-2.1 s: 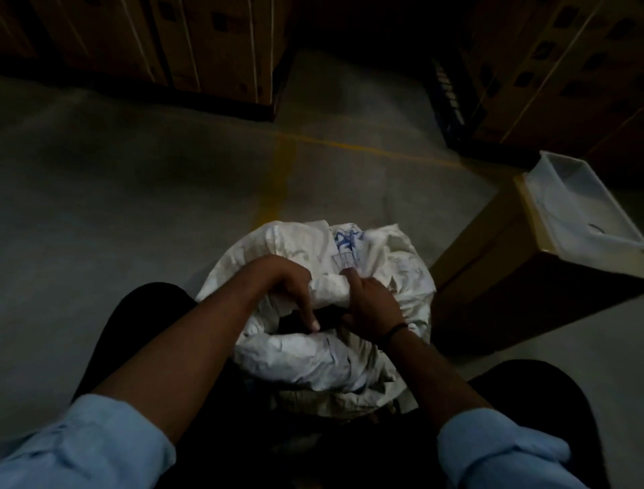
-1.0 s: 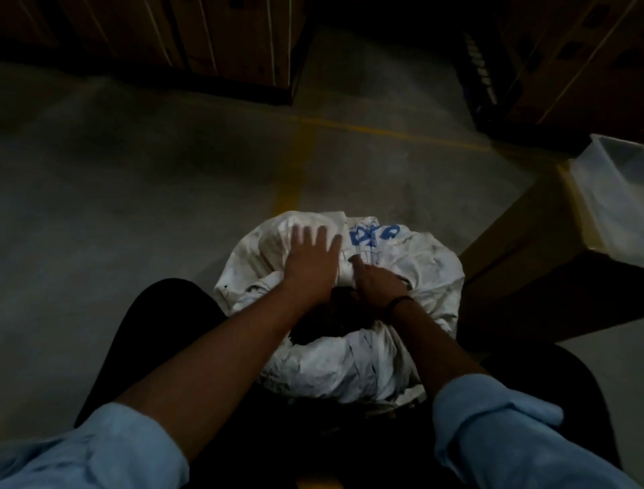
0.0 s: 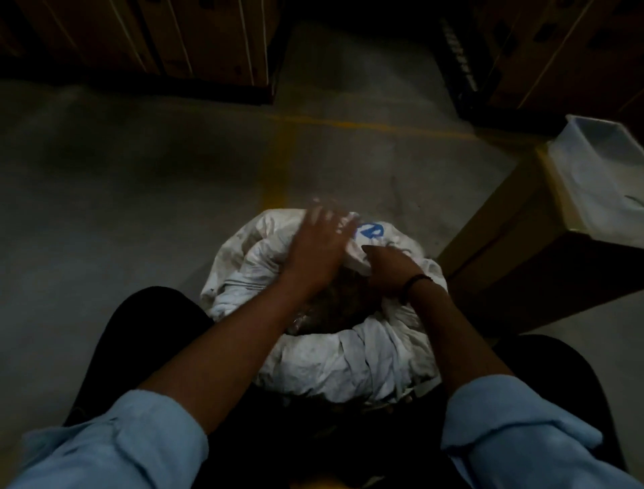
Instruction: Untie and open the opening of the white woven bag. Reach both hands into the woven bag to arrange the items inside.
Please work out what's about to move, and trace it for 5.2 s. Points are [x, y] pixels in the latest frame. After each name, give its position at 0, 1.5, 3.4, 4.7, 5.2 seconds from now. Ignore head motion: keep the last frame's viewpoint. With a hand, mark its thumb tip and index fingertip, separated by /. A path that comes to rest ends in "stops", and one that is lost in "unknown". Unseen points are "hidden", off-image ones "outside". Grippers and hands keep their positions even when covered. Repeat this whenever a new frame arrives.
white woven bag: [324, 300] [342, 300] [354, 304] [332, 298] [324, 298]
left hand: [348, 252]/[347, 219] [365, 258]/[370, 226] unknown
right hand: [360, 276]/[362, 247] [400, 298]/[406, 252] [412, 308]/[428, 253] [389, 290]/[386, 273] [392, 347]/[378, 278]

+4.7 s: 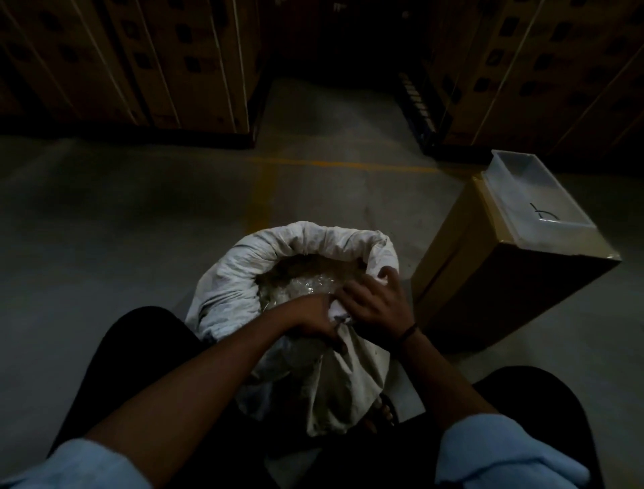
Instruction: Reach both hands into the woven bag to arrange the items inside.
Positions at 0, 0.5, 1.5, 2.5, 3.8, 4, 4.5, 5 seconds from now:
white woven bag: [297, 313] [294, 317] [304, 324] [312, 324] [300, 314] [299, 315] [303, 318] [290, 322]
left hand: [343, 341]/[349, 310] [346, 346]/[338, 305] [306, 353]/[304, 316] [277, 293]/[221, 275] [260, 285]/[262, 284] [284, 291]/[241, 247] [277, 313]/[251, 273] [247, 326]/[239, 278]
right hand: [346, 302]/[342, 287] [356, 357]/[341, 295] [329, 352]/[331, 310] [309, 360]/[305, 305] [283, 381]/[276, 342] [284, 380]/[282, 348] [292, 395]/[274, 348] [274, 303]/[245, 272]

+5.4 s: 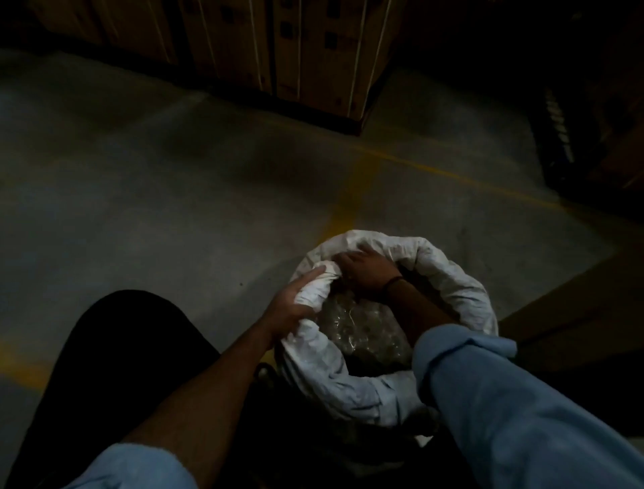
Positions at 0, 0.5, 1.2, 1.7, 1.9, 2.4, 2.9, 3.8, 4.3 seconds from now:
white woven bag: [382, 328] [379, 323] [379, 327] [381, 328] [384, 331] [376, 334] [381, 336] [394, 334] [396, 328]
left hand: [319, 318]/[325, 274] [346, 282]/[338, 236] [336, 289]/[327, 286] [372, 281]/[371, 231] [368, 275]/[366, 232] [387, 273]/[387, 229] [417, 276]/[408, 259] [466, 276]/[473, 250] [471, 415]/[462, 361]
right hand: [335, 278]/[338, 259] [338, 268]/[344, 252] [374, 259]/[386, 243] [382, 246]/[388, 254] [386, 264]/[398, 243] [413, 258]/[419, 263] [441, 304]/[466, 292] [471, 327]/[490, 320] [470, 359]/[475, 309]

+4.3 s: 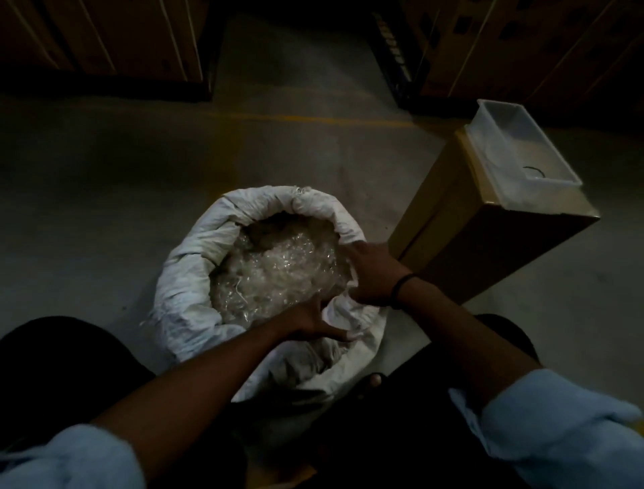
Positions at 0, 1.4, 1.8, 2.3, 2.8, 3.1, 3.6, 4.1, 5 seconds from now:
white woven bag: [274, 292] [280, 297] [284, 297] [289, 297] [293, 296] [298, 297] [300, 296] [295, 296] [292, 298]
left hand: [357, 340]/[345, 295] [319, 348]/[316, 325] [333, 353]/[324, 334] [320, 350]/[315, 344] [279, 367]/[269, 337] [278, 343]/[271, 315] [226, 284]/[184, 325] [207, 279]/[158, 285] [240, 280]/[209, 242]
right hand: [345, 291]/[339, 244] [336, 344]/[319, 302] [342, 336]/[333, 308] [321, 362]/[302, 294] [303, 352]/[289, 302] [280, 337]/[277, 287] [275, 344]/[265, 297] [285, 368]/[271, 326] [274, 324]/[283, 310]

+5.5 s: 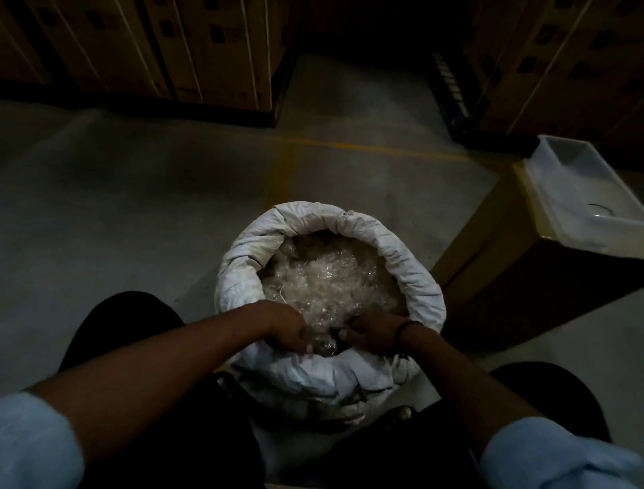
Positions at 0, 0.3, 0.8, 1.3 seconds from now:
clear plastic bag of small parts: [327, 287] [324, 281] [325, 275] [322, 273]
left hand: [313, 345]/[297, 341] [321, 304]/[311, 289] [306, 259]/[297, 240] [313, 306]/[306, 308]
right hand: [341, 332]/[356, 338] [328, 299]/[340, 292] [350, 243]/[353, 229] [334, 312]/[341, 311]

